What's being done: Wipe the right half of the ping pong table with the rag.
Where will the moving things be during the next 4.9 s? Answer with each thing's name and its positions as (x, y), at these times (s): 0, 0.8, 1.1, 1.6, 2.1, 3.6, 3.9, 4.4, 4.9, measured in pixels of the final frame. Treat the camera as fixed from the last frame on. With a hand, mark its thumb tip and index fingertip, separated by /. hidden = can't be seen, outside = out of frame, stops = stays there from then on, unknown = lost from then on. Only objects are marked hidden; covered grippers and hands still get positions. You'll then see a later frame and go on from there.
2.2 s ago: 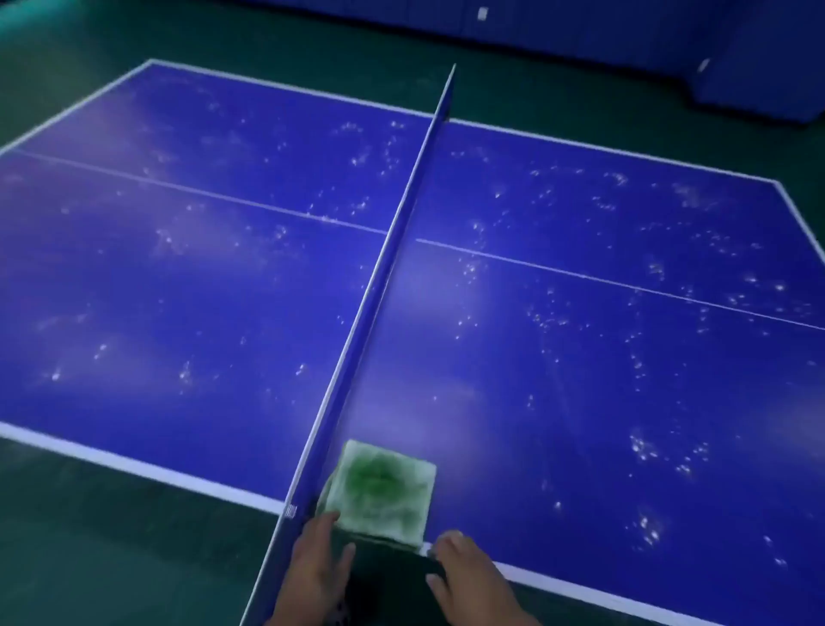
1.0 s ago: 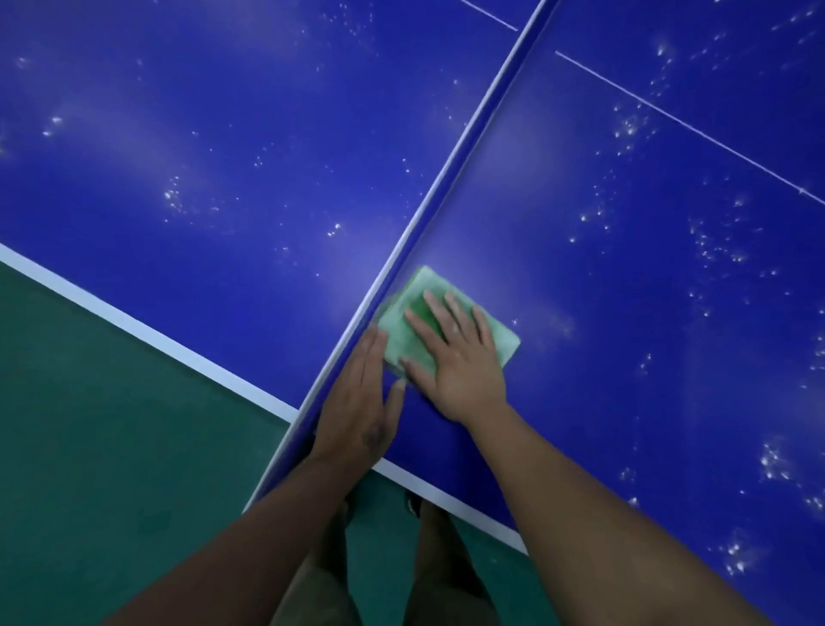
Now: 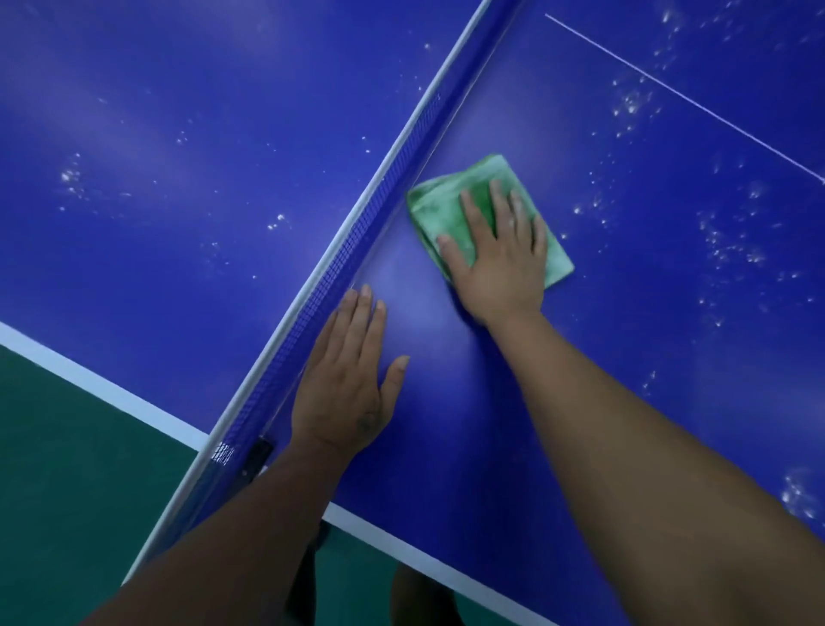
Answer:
folded green rag: (489, 232) (539, 194) (533, 276) (543, 139) (544, 186) (622, 108) (688, 143) (603, 163) (594, 167)
left hand: (398, 353)/(369, 300) (394, 341)/(377, 292) (431, 274)/(416, 229) (456, 228)/(437, 194) (476, 221)/(453, 169) stops
right hand: (445, 237)/(471, 194) (497, 197)/(520, 157) (497, 285)/(520, 239) (503, 138)/(526, 102) (521, 204)/(540, 153) (595, 86)/(629, 61) (666, 114)/(705, 105) (570, 154)/(596, 122) (563, 148)/(596, 123)

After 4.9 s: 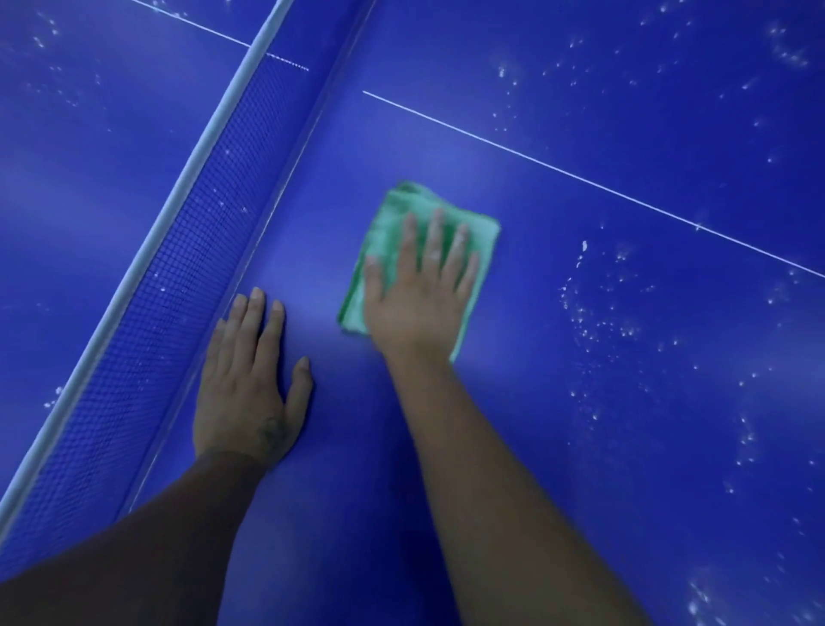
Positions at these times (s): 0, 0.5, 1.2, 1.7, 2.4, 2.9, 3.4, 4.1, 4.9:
folded green rag: (419, 274) (514, 260) (518, 289) (472, 420) (417, 540) (440, 419) (454, 592) outside outside
left hand: (295, 356)/(265, 303) (297, 356)/(265, 304) (283, 434)/(248, 379) (279, 434)/(252, 381) (277, 436)/(249, 385) (272, 449)/(247, 397) (233, 538)/(227, 479) (234, 537)/(227, 478) (249, 539)/(225, 481)
right hand: (380, 257)/(420, 217) (471, 245)/(516, 210) (474, 277)/(517, 238) (423, 423)/(453, 364) (380, 535)/(393, 478) (413, 395)/(470, 359) (425, 569)/(474, 521) outside/(362, 615) outside

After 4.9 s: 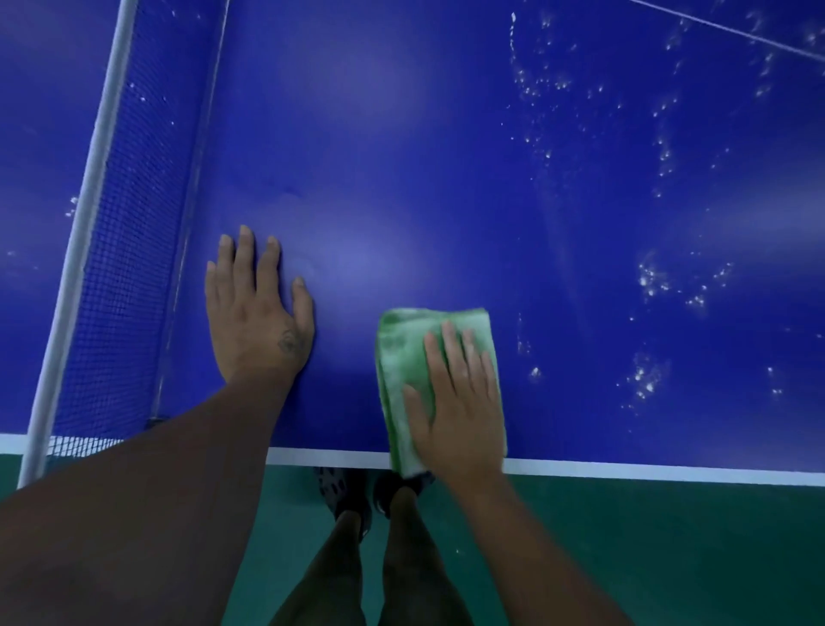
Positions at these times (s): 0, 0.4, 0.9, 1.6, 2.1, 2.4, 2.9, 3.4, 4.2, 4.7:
folded green rag: (441, 388) (524, 285) (505, 374) (537, 303) (517, 240) (510, 178) (469, 167) (541, 127) (568, 42) (510, 16)
left hand: (291, 275)/(256, 237) (301, 276)/(258, 237) (301, 276)/(257, 238) (299, 275)/(260, 238) (387, 182)/(343, 143) (390, 160)/(350, 123) stops
right hand: (412, 382)/(441, 332) (504, 273)/(534, 235) (476, 373)/(490, 321) (508, 296)/(533, 250) (487, 242)/(498, 192) (482, 165)/(505, 125) (440, 157)/(454, 111) (519, 116)/(547, 75) (550, 26)/(573, 0) outside

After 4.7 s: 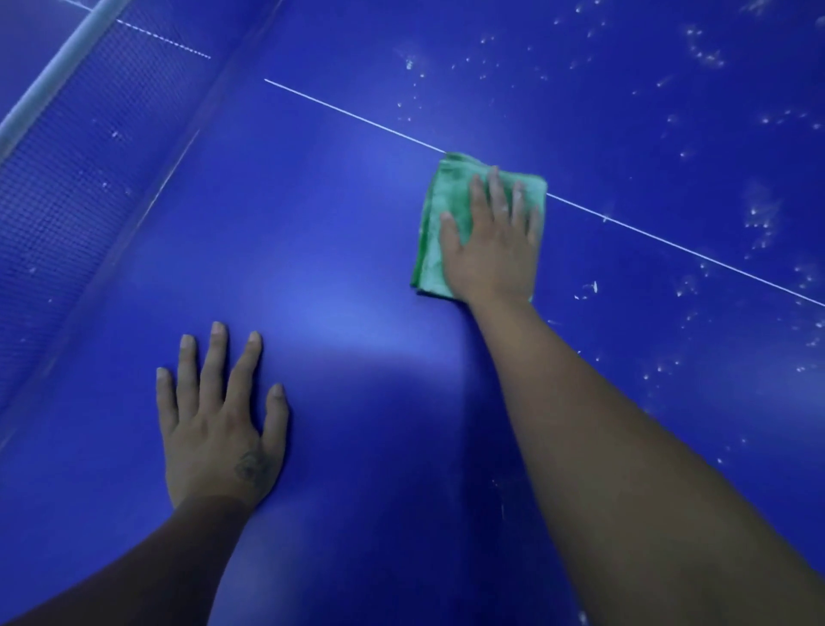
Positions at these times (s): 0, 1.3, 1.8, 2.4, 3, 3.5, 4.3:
folded green rag: (480, 232) (501, 346) (560, 371) (428, 504) (410, 595) (442, 555) (502, 534)
left hand: (271, 386)/(241, 334) (270, 386)/(239, 333) (268, 385)/(236, 333) (267, 386)/(235, 337) (270, 392)/(241, 339) (285, 416)/(248, 353) (335, 511)/(302, 442)
right hand: (451, 214)/(486, 177) (475, 316)/(533, 295) (530, 351)/(575, 318) (389, 501)/(415, 439) (367, 583)/(414, 517) (403, 534)/(454, 477) (467, 511)/(521, 466)

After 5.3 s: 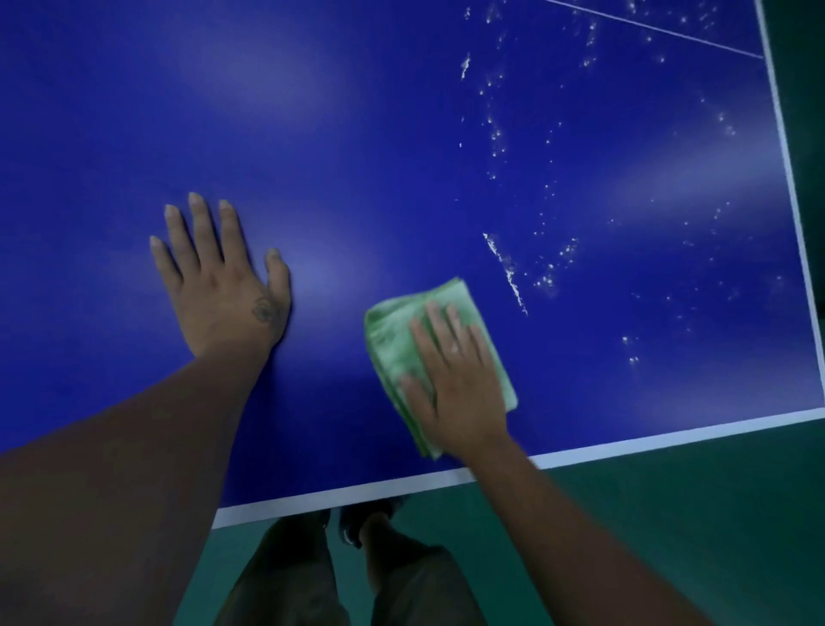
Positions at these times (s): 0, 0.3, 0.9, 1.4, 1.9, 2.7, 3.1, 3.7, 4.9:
folded green rag: (441, 365) (463, 396) (487, 377) (474, 273) (462, 293) (471, 237) (416, 160) (453, 116) (491, 26)
left hand: (268, 250)/(210, 204) (266, 250)/(208, 204) (328, 228)/(261, 199) (323, 219)/(261, 191) (312, 221)/(260, 192) (327, 163)/(274, 129) (326, 124)/(271, 90) stops
right hand: (409, 368)/(426, 314) (435, 413)/(435, 356) (456, 392)/(460, 335) (440, 283)/(443, 231) (427, 302)/(441, 248) (447, 245)/(460, 192) (384, 151)/(407, 109) (425, 107)/(449, 68) (469, 5)/outside

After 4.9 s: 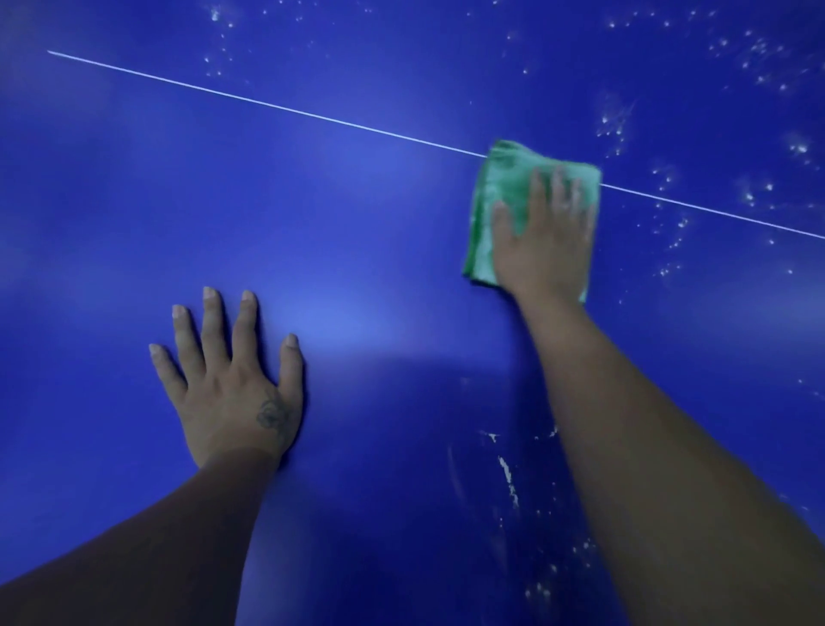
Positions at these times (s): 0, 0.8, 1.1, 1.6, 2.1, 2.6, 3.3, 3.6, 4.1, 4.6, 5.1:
folded green rag: (534, 223) (436, 326) (570, 307) (413, 417) (494, 399) (529, 491) outside (567, 507) outside outside (681, 625)
left hand: (285, 340)/(234, 297) (283, 342)/(233, 297) (282, 341)/(232, 297) (282, 341)/(233, 297) (280, 342)/(232, 298) (277, 345)/(229, 300) (358, 552)/(317, 490) (369, 560)/(329, 496) (376, 569)/(333, 501) (418, 592)/(353, 542) (415, 587)/(349, 541)
right hand: (504, 203)/(547, 173) (403, 317)/(439, 270) (546, 284)/(595, 259) (376, 407)/(417, 354) (467, 378)/(521, 346) (498, 471)/(546, 427) outside/(523, 556) (534, 504)/(565, 442) outside outside (622, 615)/(660, 552)

